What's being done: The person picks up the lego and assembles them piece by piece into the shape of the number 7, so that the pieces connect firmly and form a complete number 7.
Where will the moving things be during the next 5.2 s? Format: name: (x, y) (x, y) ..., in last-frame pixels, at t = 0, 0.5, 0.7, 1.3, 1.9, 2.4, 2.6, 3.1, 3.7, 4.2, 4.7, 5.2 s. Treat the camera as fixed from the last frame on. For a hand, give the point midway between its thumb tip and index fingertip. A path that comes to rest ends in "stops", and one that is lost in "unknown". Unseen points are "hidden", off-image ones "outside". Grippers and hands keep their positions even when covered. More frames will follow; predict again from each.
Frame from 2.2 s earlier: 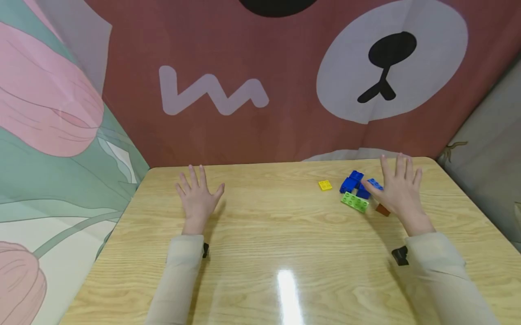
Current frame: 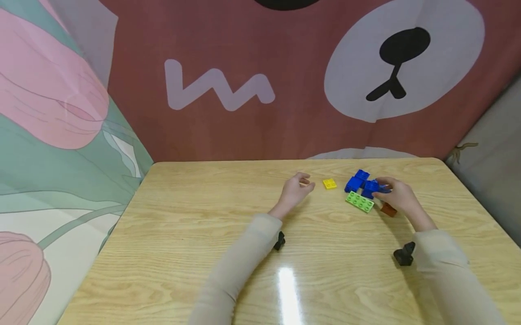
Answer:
dark blue square brick: (353, 185) (353, 185) (353, 185) (353, 185) (353, 185) (353, 184) (353, 185) (350, 186) (346, 185) (337, 182) (320, 179) (306, 186)
dark blue square brick: (370, 190) (370, 189) (370, 189) (372, 191) (374, 192) (375, 195) (374, 194) (375, 194) (373, 194) (369, 187) (366, 182) (359, 178)
left hand: (315, 180) (326, 180) (329, 181) (346, 184) (351, 184) (359, 183) (361, 184) (359, 188) (352, 185) (340, 182) (325, 178) (310, 183)
right hand: (377, 186) (376, 188) (376, 188) (378, 188) (380, 191) (381, 192) (381, 192) (381, 192) (381, 192) (376, 185) (374, 179) (367, 173)

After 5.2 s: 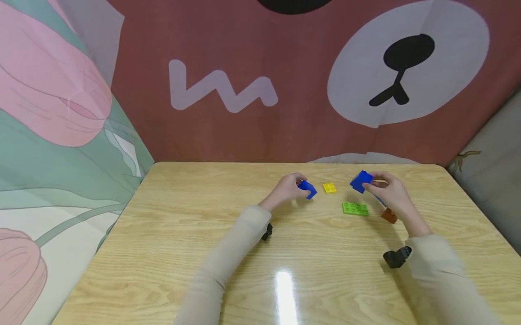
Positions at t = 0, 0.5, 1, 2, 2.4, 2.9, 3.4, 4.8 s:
dark blue square brick: (308, 190) (290, 192) (287, 196) stops
dark blue square brick: (361, 182) (340, 180) (322, 178) (299, 182) (293, 184) (289, 185) stops
left hand: (311, 187) (297, 190) (293, 194) (295, 178) (293, 181) (290, 182) stops
right hand: (369, 178) (346, 175) (326, 174) (304, 178) (299, 181) (294, 183) stops

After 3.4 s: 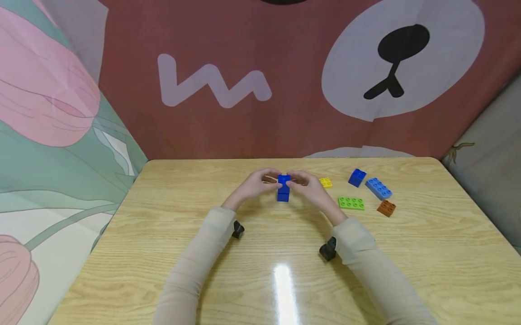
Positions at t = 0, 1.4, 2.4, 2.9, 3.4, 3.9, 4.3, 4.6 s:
right hand: (290, 177) (290, 180) (290, 180) (313, 170) (352, 161) (363, 168) (364, 172) (359, 175)

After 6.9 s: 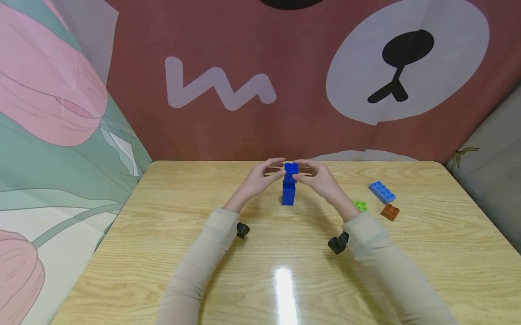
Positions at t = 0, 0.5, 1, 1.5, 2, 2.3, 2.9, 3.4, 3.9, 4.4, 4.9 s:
left hand: (288, 165) (292, 170) (291, 171) (292, 172) stops
right hand: (296, 168) (294, 173) (295, 173) (295, 173) (295, 175) (295, 175) (294, 175) (295, 175) (296, 175) (295, 175) (311, 172)

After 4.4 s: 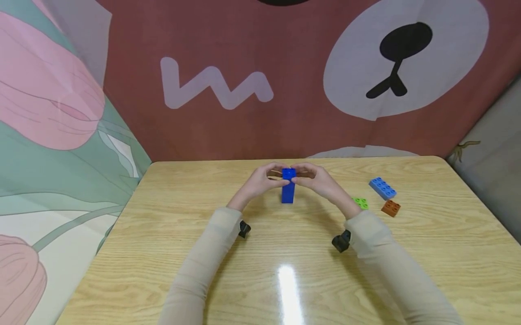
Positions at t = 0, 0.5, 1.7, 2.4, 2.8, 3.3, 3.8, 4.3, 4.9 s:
lime green flat plate: (361, 203) (361, 203) (361, 203) (361, 203) (352, 203) (347, 195) (339, 176) (324, 165) (300, 161)
right hand: (294, 173) (310, 170) (352, 189) (359, 198) (360, 202) (356, 198) (348, 177) (335, 166) (311, 163)

